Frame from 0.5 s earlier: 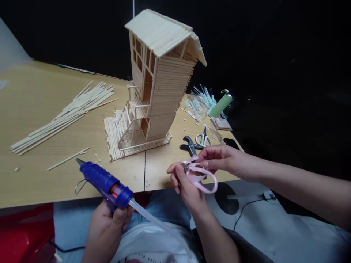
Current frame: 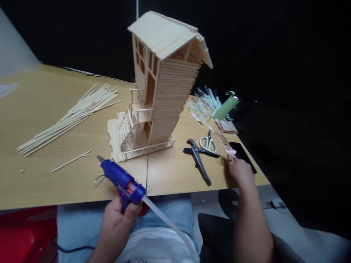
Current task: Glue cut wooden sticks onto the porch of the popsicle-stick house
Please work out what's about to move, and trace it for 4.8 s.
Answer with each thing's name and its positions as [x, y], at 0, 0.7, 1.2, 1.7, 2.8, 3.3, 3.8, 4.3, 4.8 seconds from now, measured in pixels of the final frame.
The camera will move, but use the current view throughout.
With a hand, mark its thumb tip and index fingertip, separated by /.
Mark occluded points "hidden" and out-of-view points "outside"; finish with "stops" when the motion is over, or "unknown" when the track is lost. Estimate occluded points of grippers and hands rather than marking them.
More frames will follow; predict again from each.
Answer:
blue hot glue gun: [122, 181] [159, 178] [183, 172] [183, 174] [179, 177] stops
pink scissors: [229, 150] [222, 150] stops
thin wooden stick: [71, 161] [71, 161] [74, 163] [66, 157] [110, 148] stops
left hand: [139, 197]/[136, 206] [155, 204]/[167, 196] [77, 168]/[79, 168] [58, 161]/[59, 163] [112, 147]/[101, 149] stops
right hand: [225, 156]/[226, 161] [164, 214]/[163, 199] [185, 177]/[173, 178] [185, 180]/[172, 182] [181, 181]/[168, 186] stops

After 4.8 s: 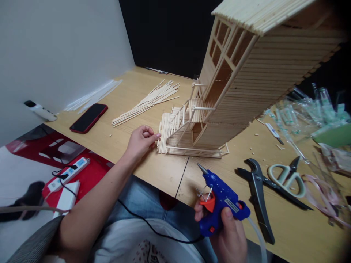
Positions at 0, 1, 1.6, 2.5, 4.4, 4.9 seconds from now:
blue hot glue gun: [222, 199] [221, 198] [220, 197] [219, 196] [204, 194] [188, 197]
left hand: [163, 135]/[152, 135] [163, 136]/[153, 136] [161, 132]/[153, 132] [162, 131]/[153, 132] [171, 214]/[178, 207] [154, 205]/[156, 206]
right hand: [226, 206]/[204, 202] [224, 206]/[204, 200] [224, 206]/[204, 199] [223, 204]/[202, 199] [190, 199]/[183, 189] [183, 211]/[176, 198]

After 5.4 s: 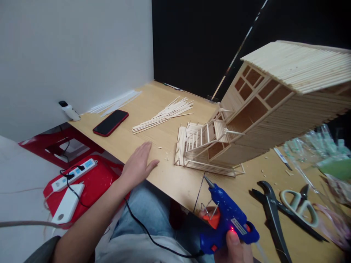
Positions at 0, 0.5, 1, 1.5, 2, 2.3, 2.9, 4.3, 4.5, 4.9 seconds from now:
blue hot glue gun: [228, 215] [229, 217] [233, 219] [278, 247] [288, 250] [282, 246] [295, 253] hidden hidden [144, 145]
left hand: [158, 159]/[152, 143] [173, 174]/[176, 157] [130, 198]/[134, 190] [214, 228]/[219, 196] [221, 224]/[221, 190] [224, 225]/[226, 195] [222, 205]/[220, 188] unknown
right hand: [226, 227]/[212, 211] [229, 233]/[218, 220] [234, 231]/[219, 217] [280, 260]/[255, 238] outside/[263, 241] [288, 259]/[260, 237] outside/[267, 243] [273, 201]/[264, 192] [295, 164]/[289, 161] unknown

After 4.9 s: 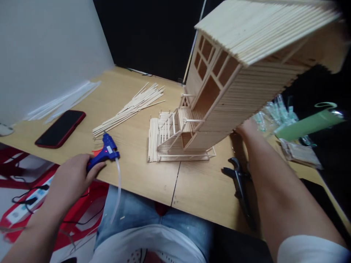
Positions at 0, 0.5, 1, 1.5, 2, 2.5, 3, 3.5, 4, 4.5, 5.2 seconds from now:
black cutting pliers: [239, 184] [239, 184] [239, 184] [239, 184] [239, 184] [239, 184] [241, 183] [237, 190] [205, 211] [206, 209] [224, 213]
short wooden stick: hidden [263, 120] [164, 196] [167, 168] [168, 164] [167, 167] [183, 177] [197, 184] [207, 190] [207, 189] [221, 196]
left hand: [105, 161]/[95, 164] [95, 162]/[89, 159] [175, 198]/[176, 190] [165, 169]/[163, 168] [165, 159]/[162, 164] [171, 166]/[167, 166] [182, 184]/[185, 181] [193, 191]/[192, 185] [196, 194]/[195, 195] [194, 194]/[193, 195] [217, 196]/[215, 199]

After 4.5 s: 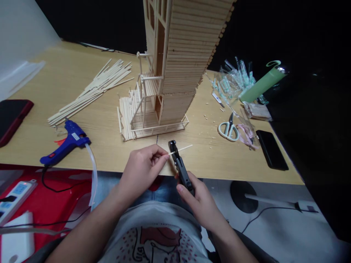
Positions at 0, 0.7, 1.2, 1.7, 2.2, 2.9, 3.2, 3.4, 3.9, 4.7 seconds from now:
black cutting pliers: [180, 167] [196, 166] [225, 148] [184, 142] [171, 129] [174, 132] [172, 132] [172, 133] [172, 130] [165, 158]
short wooden stick: [179, 150] [192, 153] [132, 142] [156, 165] [141, 151] [127, 135] [128, 135] [128, 135] [134, 143] [153, 143]
left hand: [168, 156]/[168, 158] [188, 154]/[188, 157] [130, 142]/[131, 142] [151, 164]/[154, 164] [148, 151]/[149, 154] [131, 131]/[132, 137] [131, 129]/[131, 137] [131, 129]/[130, 138] [137, 139]/[139, 142] [157, 143]/[155, 142]
right hand: [177, 183]/[175, 181] [188, 179]/[191, 188] [215, 159]/[223, 162] [160, 161]/[166, 158] [148, 148]/[155, 147] [153, 149]/[157, 146] [152, 152]/[155, 149] [152, 153]/[155, 150] [151, 151]/[155, 146] [155, 178]/[155, 176]

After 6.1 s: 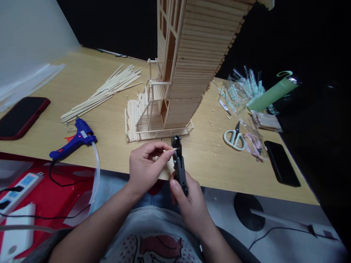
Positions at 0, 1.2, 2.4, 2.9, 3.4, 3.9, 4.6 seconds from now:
black cutting pliers: [179, 164] [209, 149] [197, 152] [197, 152] [197, 152] [197, 152] [211, 149]
short wooden stick: [169, 150] [160, 147] [120, 143] [117, 145] [126, 136] [128, 135] [146, 162]
left hand: [173, 150]/[171, 150] [162, 146]/[161, 147] [121, 142]/[116, 142] [126, 145]/[123, 143] [119, 136]/[122, 134] [125, 137]/[127, 135] [141, 161]/[142, 163]
right hand: [170, 180]/[170, 186] [202, 158]/[215, 159] [135, 133]/[135, 136] [135, 134]/[135, 136] [136, 133]/[135, 136] [135, 133]/[135, 136] [207, 159]/[219, 141]

